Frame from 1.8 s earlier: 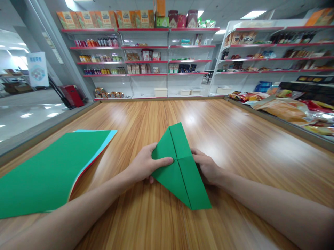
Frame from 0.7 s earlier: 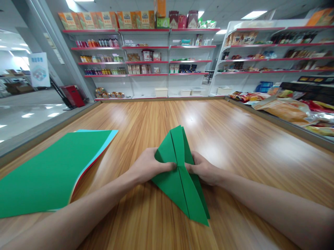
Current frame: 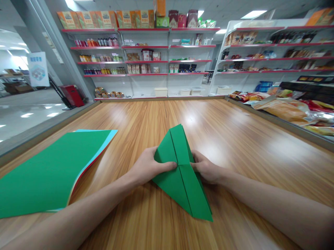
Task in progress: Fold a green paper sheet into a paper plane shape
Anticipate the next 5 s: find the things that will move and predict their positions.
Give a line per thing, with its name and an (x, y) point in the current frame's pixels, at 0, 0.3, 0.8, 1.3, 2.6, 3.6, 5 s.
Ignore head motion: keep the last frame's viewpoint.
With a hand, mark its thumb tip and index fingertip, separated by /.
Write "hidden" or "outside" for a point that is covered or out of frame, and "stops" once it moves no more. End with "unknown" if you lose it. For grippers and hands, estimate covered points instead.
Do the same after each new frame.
folded green paper: (181, 173) (182, 176) (181, 176) (171, 159) (178, 187) (187, 184) (188, 185)
left hand: (177, 163)/(174, 156) (178, 166)/(174, 156) (178, 166)/(173, 156) (170, 151)/(163, 146) (172, 177)/(168, 164) (192, 207)/(192, 193) (188, 203)/(185, 200)
right hand: (184, 165)/(173, 158) (183, 167)/(173, 161) (183, 168)/(173, 160) (186, 142)/(178, 140) (180, 177)/(179, 169) (187, 173)/(194, 172) (187, 174)/(196, 172)

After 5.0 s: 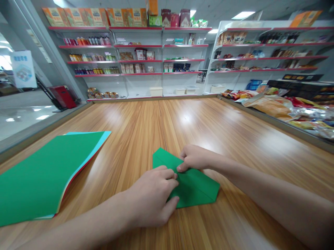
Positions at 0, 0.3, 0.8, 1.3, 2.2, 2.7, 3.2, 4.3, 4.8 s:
folded green paper: (181, 183) (180, 183) (175, 192) (175, 195) (175, 194) (173, 194) (171, 192) (173, 180) (172, 179)
left hand: (179, 199)/(178, 197) (177, 192)/(180, 187) (172, 178)/(169, 170) (170, 175)/(165, 175) (166, 172)/(165, 175) (165, 169)/(164, 173) (164, 166)/(164, 168) (171, 181)/(174, 186) (169, 178)/(175, 179)
right hand: (180, 171)/(188, 169) (179, 163)/(188, 167) (175, 171)/(177, 174) (174, 177)/(176, 176) (171, 181)/(179, 178) (175, 180)/(183, 177) (171, 168)/(180, 175) (175, 167)/(181, 169) (175, 157)/(176, 163)

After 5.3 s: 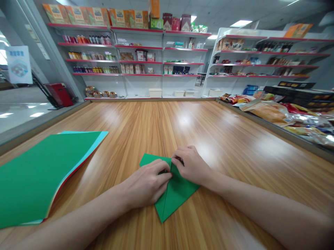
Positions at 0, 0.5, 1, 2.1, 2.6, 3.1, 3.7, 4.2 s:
folded green paper: (169, 182) (168, 180) (171, 179) (170, 177) (171, 176) (169, 179) (155, 174) (154, 175)
left hand: (168, 181)/(173, 181) (168, 177)/(172, 179) (174, 190)/(171, 181) (169, 184)/(169, 180) (169, 183)/(169, 181) (161, 167)/(158, 163) (152, 161)/(141, 167) (154, 163)/(145, 165)
right hand: (174, 159)/(174, 163) (173, 158)/(173, 163) (172, 157)/(172, 161) (175, 165)/(170, 164) (174, 165)/(170, 164) (174, 163)/(166, 159) (166, 175)/(158, 169) (165, 176)/(156, 170)

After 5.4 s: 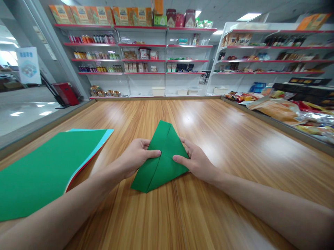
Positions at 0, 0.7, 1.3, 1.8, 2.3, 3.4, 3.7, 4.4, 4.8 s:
folded green paper: (162, 160) (162, 158) (161, 161) (157, 174) (160, 203) (165, 186) (166, 185) (167, 173) (167, 173)
left hand: (165, 153)/(166, 147) (160, 153)/(166, 148) (161, 156)/(163, 156) (161, 168)/(167, 156) (163, 202)/(172, 180) (146, 181)/(140, 169) (153, 182)/(145, 169) (162, 180)/(150, 160) (160, 176)/(152, 161)
right hand: (174, 157)/(171, 140) (175, 157)/(174, 139) (174, 159)/(172, 141) (171, 168)/(166, 148) (168, 187)/(162, 162) (174, 171)/(178, 167) (173, 170)/(177, 166) (175, 161)/(179, 159) (175, 164)/(178, 160)

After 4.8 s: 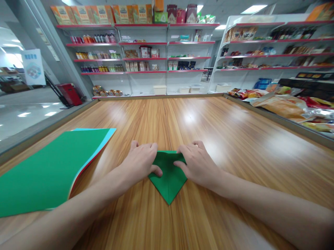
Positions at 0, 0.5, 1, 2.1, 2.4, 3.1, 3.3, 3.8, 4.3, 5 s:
folded green paper: (169, 171) (168, 174) (170, 175) (172, 177) (172, 177) (172, 178) (172, 178) (171, 177) (170, 182) (172, 182)
left hand: (162, 173)/(154, 159) (160, 172)/(159, 167) (163, 182)/(159, 168) (166, 180)/(161, 171) (165, 182)/(167, 172) (167, 185)/(169, 177) (167, 184)/(170, 176) (163, 184)/(166, 177) (161, 194)/(160, 179) (155, 195)/(139, 184)
right hand: (176, 162)/(180, 158) (178, 162)/(169, 159) (176, 165)/(175, 165) (177, 170)/(180, 171) (177, 170)/(179, 171) (178, 170)/(178, 175) (178, 170)/(179, 176) (179, 176)/(178, 177) (179, 190)/(177, 176) (194, 203)/(207, 185)

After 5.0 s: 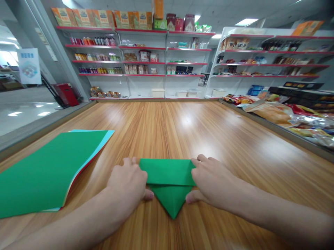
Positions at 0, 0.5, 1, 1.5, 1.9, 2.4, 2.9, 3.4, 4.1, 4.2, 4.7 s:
folded green paper: (169, 182) (155, 156) (153, 157) (156, 161) (164, 173) (168, 179) (168, 187) (168, 171) (162, 171) (160, 167) (158, 169)
left hand: (152, 195)/(138, 185) (155, 166)/(150, 150) (160, 176)/(164, 152) (149, 157)/(154, 148) (160, 172)/(156, 166) (165, 179)/(164, 170) (166, 180)/(163, 179) (157, 158)/(151, 164) (161, 157)/(161, 164) (157, 153)/(158, 160) (160, 155)/(156, 163)
right hand: (189, 202)/(201, 185) (171, 179)/(172, 158) (165, 185)/(163, 158) (171, 162)/(175, 165) (172, 167)/(174, 166) (172, 168)/(171, 170) (168, 171)/(174, 180) (174, 158)/(180, 167) (171, 159)/(175, 166) (173, 157)/(176, 162) (174, 156)/(178, 162)

